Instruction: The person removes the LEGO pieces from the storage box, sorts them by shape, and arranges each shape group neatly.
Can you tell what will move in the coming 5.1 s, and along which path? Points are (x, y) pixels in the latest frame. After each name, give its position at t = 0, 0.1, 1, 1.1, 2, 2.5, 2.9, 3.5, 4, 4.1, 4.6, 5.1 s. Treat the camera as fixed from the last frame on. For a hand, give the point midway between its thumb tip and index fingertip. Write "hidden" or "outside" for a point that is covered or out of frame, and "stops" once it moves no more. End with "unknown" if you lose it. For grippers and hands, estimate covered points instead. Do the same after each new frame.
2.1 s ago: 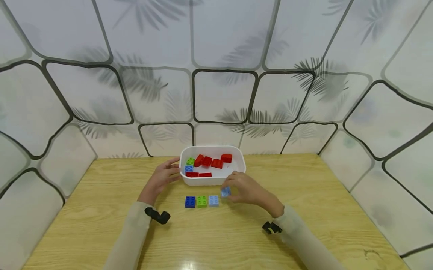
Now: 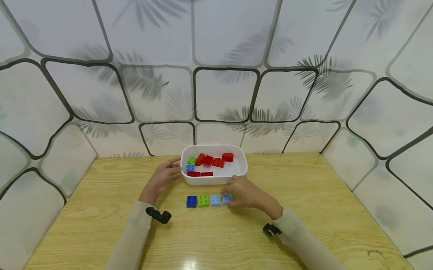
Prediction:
right hand: (225, 199) (225, 199) (225, 186) (223, 182) (198, 157) (195, 157) (193, 160) (191, 161) (191, 162) (192, 162) stops

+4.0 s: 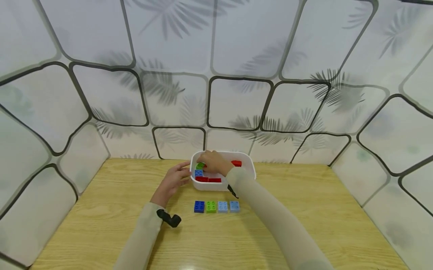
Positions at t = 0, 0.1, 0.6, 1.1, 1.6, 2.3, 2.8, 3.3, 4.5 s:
green square LEGO brick: (200, 166) (200, 166) (203, 167) (203, 167) (205, 167) (205, 166) (208, 166) (219, 172) (243, 196)
right hand: (200, 167) (200, 167) (202, 168) (202, 169) (203, 170) (203, 167) (206, 167) (216, 173) (242, 198)

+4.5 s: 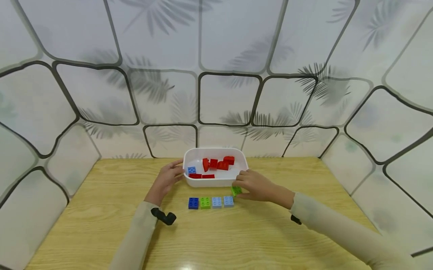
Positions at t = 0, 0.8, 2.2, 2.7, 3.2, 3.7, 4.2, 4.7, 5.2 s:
green square LEGO brick: (236, 191) (239, 198) (239, 199) stops
right hand: (235, 193) (238, 200) (238, 202) (235, 199) (230, 194) (223, 179) (208, 165) (194, 166) (191, 168)

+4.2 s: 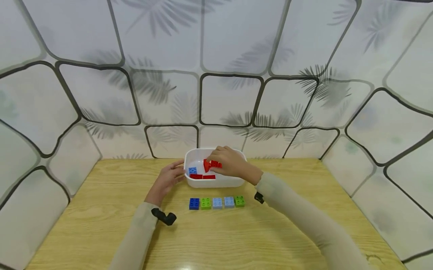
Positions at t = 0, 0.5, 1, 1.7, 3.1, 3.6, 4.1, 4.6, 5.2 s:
sky blue square LEGO brick: (192, 170) (192, 170) (192, 170) (192, 170) (192, 168) (195, 164) (204, 166) (220, 175) (243, 181)
right hand: (209, 166) (195, 166) (192, 168) (192, 170) (189, 170) (191, 165) (201, 166) (220, 174) (241, 182)

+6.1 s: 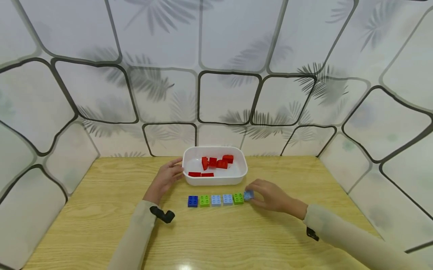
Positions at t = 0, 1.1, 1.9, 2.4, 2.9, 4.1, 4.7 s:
right hand: (248, 196) (250, 197) (249, 197) (246, 193) (241, 176) (224, 163) (223, 163)

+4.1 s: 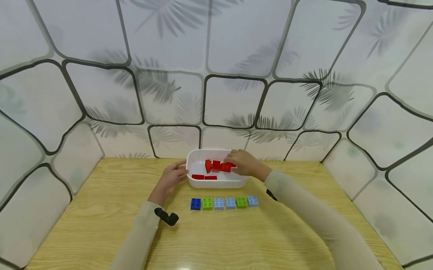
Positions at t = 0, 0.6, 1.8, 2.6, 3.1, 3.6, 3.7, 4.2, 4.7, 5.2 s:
red LEGO brick: (225, 167) (225, 167) (225, 171) (226, 172) (226, 171) (226, 171) (226, 171) (226, 167) (225, 158) (219, 166)
right hand: (228, 166) (226, 166) (225, 171) (225, 173) (224, 173) (224, 173) (224, 174) (225, 168) (225, 159) (218, 167)

